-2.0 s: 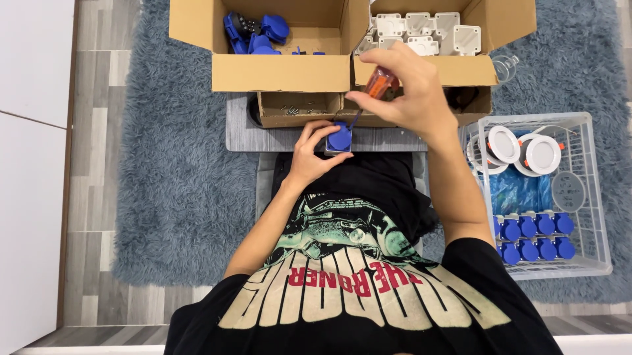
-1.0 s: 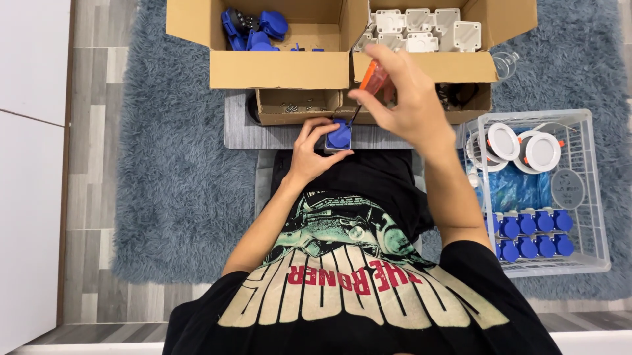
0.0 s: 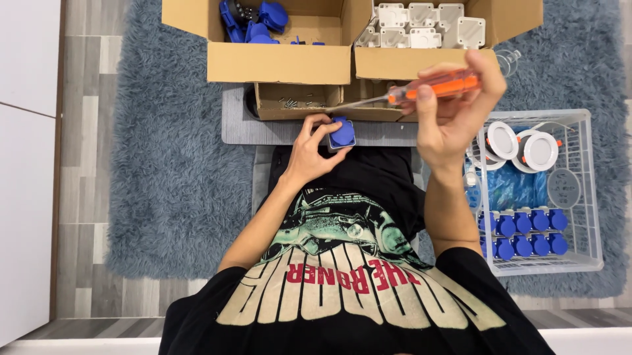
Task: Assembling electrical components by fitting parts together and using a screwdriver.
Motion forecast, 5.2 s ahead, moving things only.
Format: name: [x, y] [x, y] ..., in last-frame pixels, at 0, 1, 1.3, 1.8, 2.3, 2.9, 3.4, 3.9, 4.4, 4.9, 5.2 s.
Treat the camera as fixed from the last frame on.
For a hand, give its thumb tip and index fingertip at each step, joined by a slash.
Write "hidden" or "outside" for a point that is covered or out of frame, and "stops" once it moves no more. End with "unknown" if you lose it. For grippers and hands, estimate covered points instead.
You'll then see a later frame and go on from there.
orange-handled screwdriver: [407, 95] [362, 99] [384, 99] [407, 115] [408, 118] [408, 121] [408, 125] [426, 131] [424, 131] [430, 117] [429, 114]
small metal screw: hidden hidden [313, 98] [306, 119] [309, 125] [309, 126] [317, 133] [346, 156] [360, 153] [364, 138] [368, 132]
left hand: [346, 149]/[339, 126] [343, 144]/[327, 129] [332, 138]/[319, 124] [309, 126]/[306, 105] [311, 129]/[311, 115] [309, 130]/[311, 120] [315, 135]/[318, 127] [347, 157]/[350, 139] [348, 146]/[347, 125] [349, 156]/[349, 135] [348, 155]/[348, 132]
right hand: [426, 80]/[472, 54] [364, 102]/[381, 85] [395, 97]/[420, 81] [445, 109]/[472, 94] [447, 113]/[472, 97] [446, 118]/[470, 103] [435, 125]/[470, 101] [450, 126]/[498, 92] [440, 125]/[482, 90] [446, 111]/[492, 81] [444, 106]/[492, 79]

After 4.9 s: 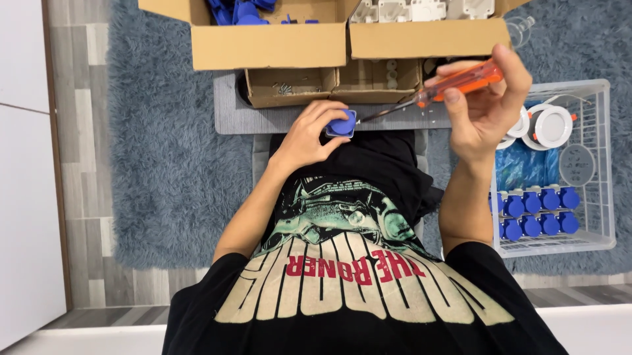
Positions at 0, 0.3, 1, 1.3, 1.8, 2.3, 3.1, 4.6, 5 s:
orange-handled screwdriver: [430, 96] [428, 92] [405, 76] [392, 71] [380, 68] [379, 71] [374, 73] [375, 80] [373, 75]
small metal screw: [358, 121] [362, 115] [354, 107] [351, 108] [351, 112] hidden hidden hidden hidden
right hand: [447, 87]/[498, 51] [445, 82]/[499, 49] [413, 68]/[450, 27] [400, 68]/[420, 17] [362, 63]/[392, 16] [376, 82]/[384, 21] [374, 86]/[373, 28] [387, 89]/[371, 41] [354, 70]/[369, 25]

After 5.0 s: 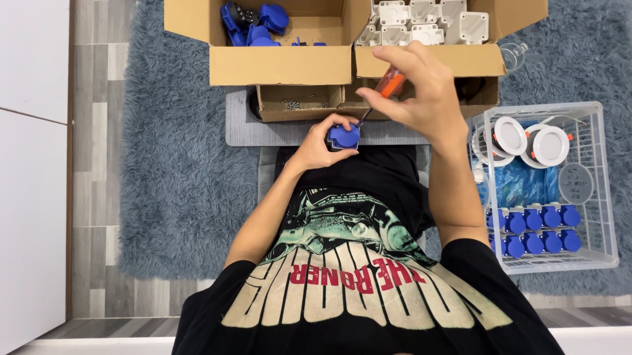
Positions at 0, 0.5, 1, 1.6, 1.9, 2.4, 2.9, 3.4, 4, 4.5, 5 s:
right hand: [363, 89]/[378, 50] [379, 105]/[376, 63] [370, 98]/[377, 56] [360, 95]/[380, 59] [392, 110]/[373, 66] [357, 81]/[374, 48] [372, 104]/[372, 65] [377, 99]/[379, 59] [366, 87]/[382, 49] [368, 91]/[386, 54] [378, 102]/[385, 54]

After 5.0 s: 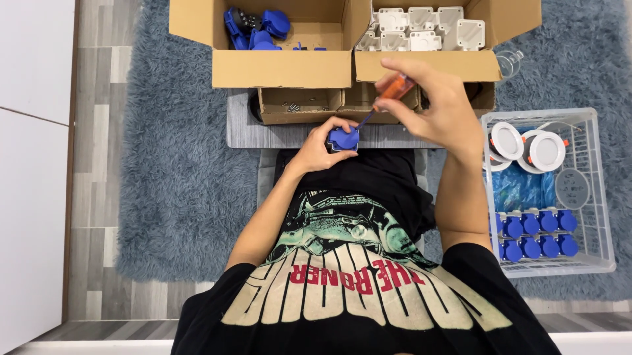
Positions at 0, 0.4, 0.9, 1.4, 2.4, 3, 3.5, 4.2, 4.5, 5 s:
orange-handled screwdriver: [384, 99] [383, 99] [381, 97] [382, 93] [384, 100] [389, 91] [356, 96] [378, 101] [397, 103] [398, 109]
small metal screw: hidden hidden hidden hidden hidden hidden hidden [305, 100] [310, 103] [305, 113]
left hand: [354, 157]/[345, 134] [353, 158]/[346, 134] [353, 158]/[345, 134] [354, 158]/[346, 134] [354, 160]/[347, 136] [352, 155]/[343, 135] [339, 158]/[334, 128] [354, 156]/[330, 123] [324, 130]/[308, 112] [309, 119]/[312, 104]
right hand: [378, 106]/[385, 59] [376, 103]/[391, 49] [363, 89]/[392, 48] [367, 97]/[385, 49] [373, 106]/[389, 54] [392, 92]/[423, 72] [350, 103]/[365, 86] [393, 101]/[415, 89] [426, 103]/[448, 94] [431, 106]/[452, 96]

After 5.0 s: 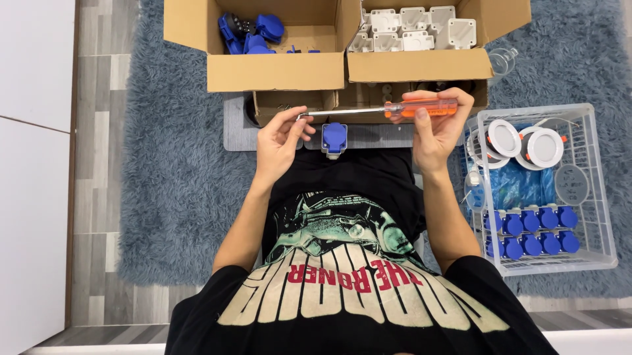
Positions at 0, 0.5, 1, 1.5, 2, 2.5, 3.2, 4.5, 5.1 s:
orange-handled screwdriver: [391, 110] [394, 113] [395, 116] [396, 117] [396, 119] [401, 115] [390, 97] [358, 94] [361, 98]
small metal screw: [299, 116] [298, 120] [300, 125] [301, 128] [302, 129] [318, 135] [342, 127] hidden hidden
left hand: [303, 121]/[306, 107] [293, 121]/[298, 111] [296, 126]/[300, 119] [299, 132]/[300, 124] [299, 133]/[301, 126] [322, 152]/[319, 127] [342, 157]/[331, 127] [343, 167]/[339, 133] [342, 168]/[340, 134]
right hand: [423, 106]/[443, 96] [429, 110]/[451, 98] [431, 112]/[451, 101] [434, 112]/[454, 100] [432, 115]/[454, 103] [426, 107]/[459, 75] [399, 90]/[431, 61] [357, 101]/[363, 53] [356, 103]/[351, 59]

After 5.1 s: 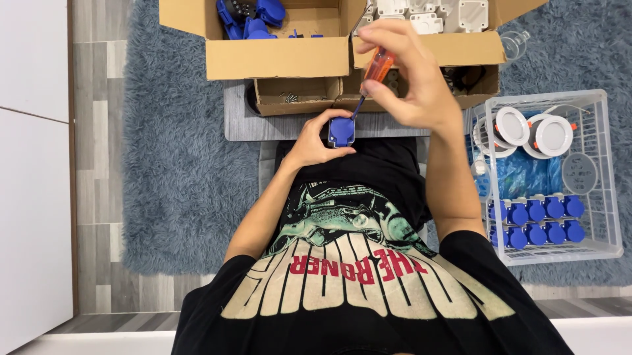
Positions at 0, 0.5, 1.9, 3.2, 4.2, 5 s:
orange-handled screwdriver: [372, 78] [373, 81] [380, 86] [379, 82] [380, 88] [392, 82]
right hand: [367, 84]/[361, 35] [355, 82]/[367, 38] [386, 94]/[378, 44] [354, 76]/[377, 30] [362, 82]/[372, 42] [385, 79]/[420, 33]

